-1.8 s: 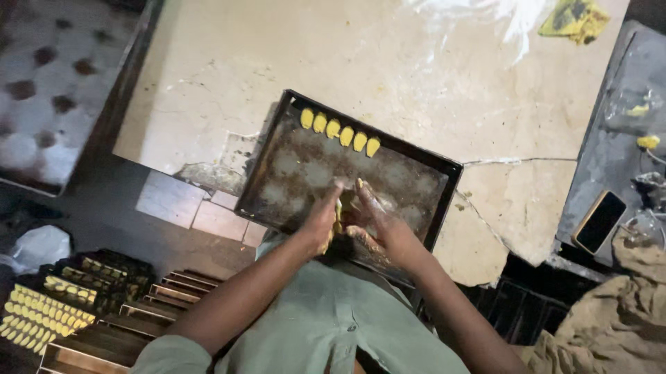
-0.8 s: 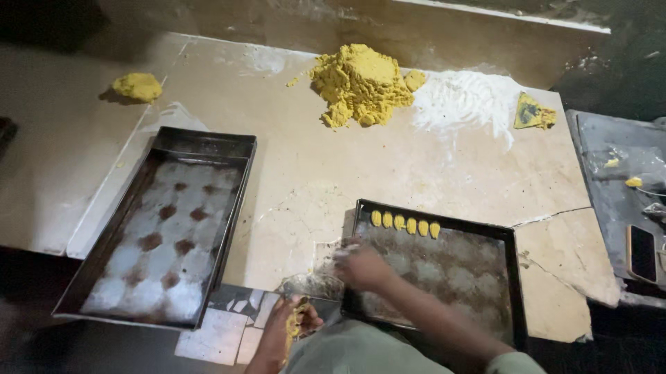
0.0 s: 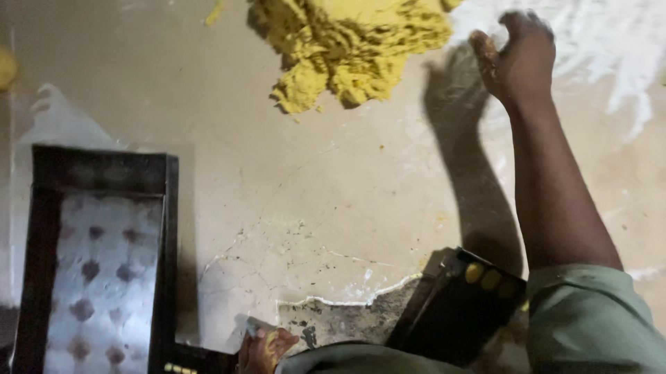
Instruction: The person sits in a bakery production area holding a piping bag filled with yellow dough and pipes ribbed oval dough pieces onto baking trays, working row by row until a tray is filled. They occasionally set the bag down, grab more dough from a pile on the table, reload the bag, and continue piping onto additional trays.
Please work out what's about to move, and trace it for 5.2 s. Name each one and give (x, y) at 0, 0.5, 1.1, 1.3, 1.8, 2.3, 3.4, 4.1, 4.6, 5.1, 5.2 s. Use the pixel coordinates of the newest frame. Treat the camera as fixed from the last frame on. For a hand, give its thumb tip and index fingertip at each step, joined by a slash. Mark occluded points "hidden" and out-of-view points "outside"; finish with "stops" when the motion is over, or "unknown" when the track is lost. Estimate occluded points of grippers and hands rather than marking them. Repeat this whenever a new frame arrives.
hand-sized lump of yellow dough: hidden hidden (312, 119) (287, 114) (304, 171) (309, 173) (541, 64) (306, 241) (272, 251) outside outside
small metal piping nozzle: (256, 327) (253, 340) (261, 339) (250, 346) (236, 326) (231, 342) (294, 289) (247, 314) (188, 316) (282, 343) (318, 357)
left hand: (261, 320)/(280, 324) (267, 347)/(263, 329) (264, 340)/(275, 332) (253, 346)/(266, 339) (240, 328)/(257, 326) (233, 345)/(248, 339) (298, 294)/(311, 291) (251, 323)/(265, 317) (194, 323)/(207, 301) (271, 341)/(313, 353) (308, 357)/outside
right hand: (465, 44)/(494, 26) (288, 71)/(291, 21) (341, 107)/(340, 75) (269, 111)/(270, 63) (286, 190)/(291, 158) (226, 177)/(234, 140) (580, 9)/(612, 2) (323, 267)/(327, 229) (263, 233)/(253, 221) outside/(310, 344) outside/(332, 368)

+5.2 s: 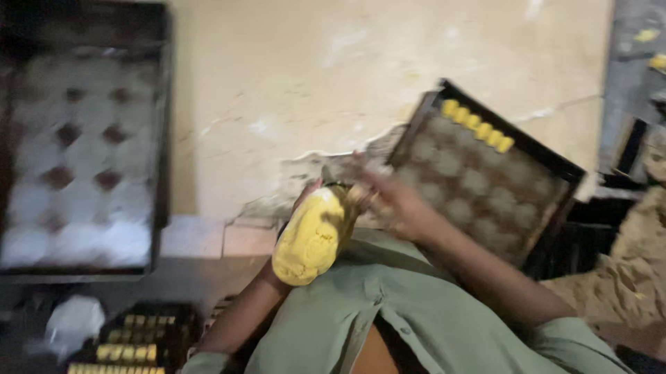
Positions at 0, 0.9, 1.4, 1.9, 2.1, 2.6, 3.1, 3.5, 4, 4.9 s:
dark baking tray with piped biscuits: (479, 179) (389, 168) (374, 174) stops
hand-sized lump of yellow dough: (311, 235) (398, 248) (393, 206) (400, 205) (412, 196) (426, 204) (429, 206) (436, 209) (377, 245) (351, 227)
small metal piping nozzle: (328, 176) (405, 195) (417, 167) (412, 160) (425, 153) (438, 155) (449, 161) (457, 164) (371, 195) (349, 168)
left hand: (319, 177)/(356, 187) (397, 200)/(424, 207) (412, 164)/(421, 179) (415, 156)/(427, 163) (422, 154)/(435, 159) (437, 157)/(450, 167) (449, 164)/(462, 170) (447, 165)/(465, 171) (367, 200)/(392, 199) (350, 176)/(364, 174)
right hand: (355, 198)/(345, 167) (481, 179)/(491, 158) (420, 190)/(419, 167) (426, 166)/(418, 159) (431, 165)/(429, 156) (448, 158)/(446, 156) (459, 170)/(459, 169) (461, 177)/(464, 175) (388, 213)/(374, 197) (358, 170)/(351, 158)

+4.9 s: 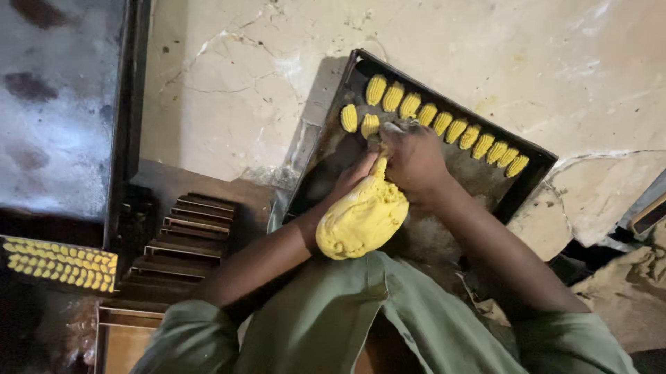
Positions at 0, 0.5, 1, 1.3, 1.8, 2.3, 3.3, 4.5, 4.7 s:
hand-sized lump of yellow dough: (361, 218) (375, 217) (406, 215) (409, 229) (421, 221) (444, 231) (445, 247) (423, 277) (387, 267)
small metal piping nozzle: (383, 145) (399, 153) (425, 155) (429, 166) (450, 166) (467, 171) (481, 192) (462, 218) (457, 224)
left hand: (381, 157)/(397, 157) (392, 159)/(420, 167) (421, 160)/(444, 170) (428, 173)/(451, 184) (444, 169)/(463, 177) (462, 183)/(479, 190) (476, 197)/(493, 205) (474, 228)/(507, 238) (443, 228)/(462, 257)
right hand: (394, 154)/(390, 135) (409, 161)/(406, 152) (429, 172)/(433, 161) (435, 179)/(431, 164) (452, 185)/(454, 173) (475, 185)/(475, 177) (476, 207)/(482, 200) (484, 286)/(514, 219) (496, 316)/(523, 233)

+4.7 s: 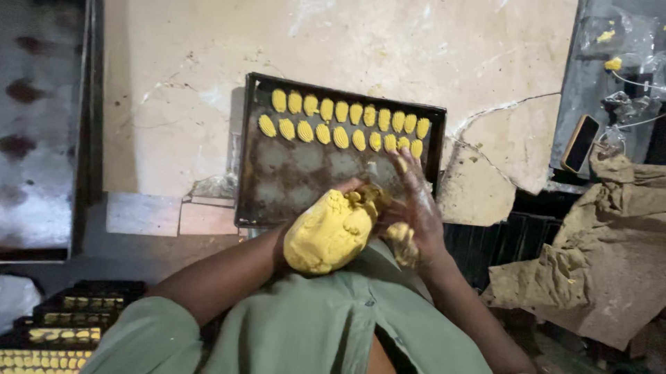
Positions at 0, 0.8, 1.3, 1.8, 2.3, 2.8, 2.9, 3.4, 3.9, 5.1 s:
hand-sized lump of yellow dough: (329, 232) (338, 267) (284, 226) (298, 216) (306, 217) (328, 216) (339, 213) (358, 225) (372, 231) (391, 239)
small metal piping nozzle: (371, 177) (345, 200) (286, 168) (283, 157) (304, 163) (320, 161) (325, 160) (347, 171) (366, 178) (401, 189)
left hand: (362, 183)/(388, 204) (346, 208)/(369, 219) (285, 173)/(307, 184) (285, 162)/(302, 164) (298, 161)/(319, 159) (321, 164)/(339, 165) (326, 168)/(345, 169) (346, 175)/(363, 180) (367, 179)/(382, 184) (401, 185)/(418, 194)
right hand: (400, 217)/(405, 153) (378, 159)/(390, 132) (311, 160)/(302, 136) (280, 150)/(282, 141) (317, 164)/(315, 156) (330, 173)/(332, 164) (328, 165)/(332, 156) (354, 174)/(352, 165) (375, 183)/(374, 171) (406, 193)/(410, 187)

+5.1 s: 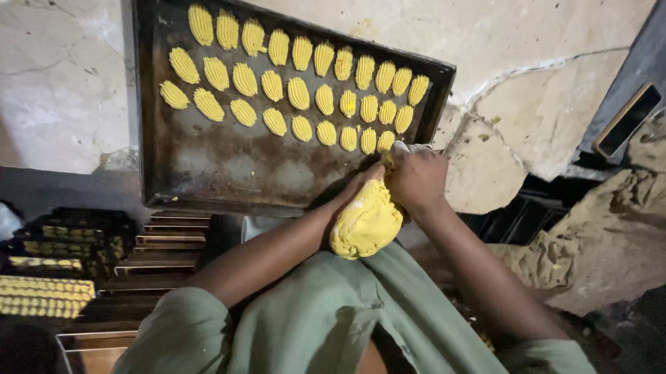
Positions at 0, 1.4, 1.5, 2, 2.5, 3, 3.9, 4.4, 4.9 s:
hand-sized lump of yellow dough: (365, 220) (293, 228) (262, 229) (259, 198) (263, 213) (295, 212) (353, 208) (375, 211) (383, 225)
small metal piping nozzle: (387, 159) (275, 159) (239, 160) (224, 129) (251, 143) (278, 149) (335, 156) (355, 157) (374, 169)
left hand: (387, 155)/(406, 168) (268, 160)/(310, 154) (244, 162)/(285, 153) (226, 130)/(249, 118) (237, 142)/(268, 136) (279, 152)/(304, 153) (335, 161)/(353, 167) (357, 167)/(377, 168) (376, 176)/(395, 179)
right hand: (392, 164)/(398, 156) (319, 209)/(304, 161) (301, 208)/(279, 171) (224, 127)/(215, 112) (273, 142)/(264, 130) (292, 169)/(281, 142) (353, 168)/(346, 155) (370, 170)/(366, 158) (382, 178)/(384, 170)

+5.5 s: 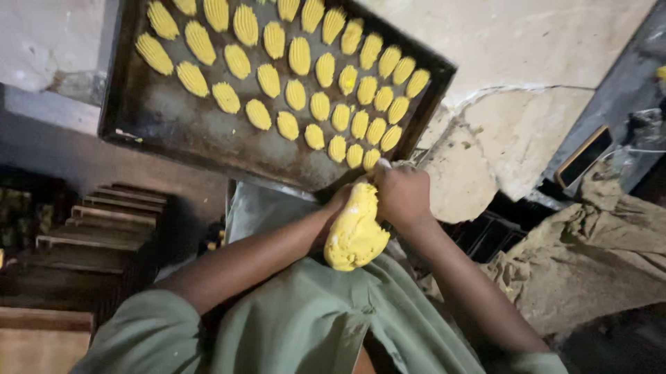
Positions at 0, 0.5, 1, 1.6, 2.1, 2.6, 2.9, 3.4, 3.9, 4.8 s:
hand-sized lump of yellow dough: (355, 229) (325, 227) (220, 152) (254, 186) (302, 195) (336, 205) (351, 213) (370, 220) (386, 222) (340, 191)
small metal piping nozzle: (375, 172) (296, 134) (183, 78) (223, 115) (270, 129) (303, 144) (317, 154) (344, 167) (362, 174) (349, 139)
left hand: (367, 177)/(387, 183) (319, 159)/(346, 154) (168, 92)/(203, 78) (223, 127)/(245, 118) (265, 129)/(293, 122) (302, 143)/(328, 134) (317, 154)/(341, 147) (344, 164)/(368, 164) (360, 171)/(388, 165) (337, 125)/(361, 130)
right hand: (375, 185)/(383, 176) (329, 211)/(318, 181) (203, 86)/(197, 75) (253, 116)/(239, 99) (280, 134)/(277, 122) (318, 152)/(317, 136) (323, 167)/(322, 151) (353, 166)/(352, 159) (375, 178)/(378, 167) (356, 211)/(370, 145)

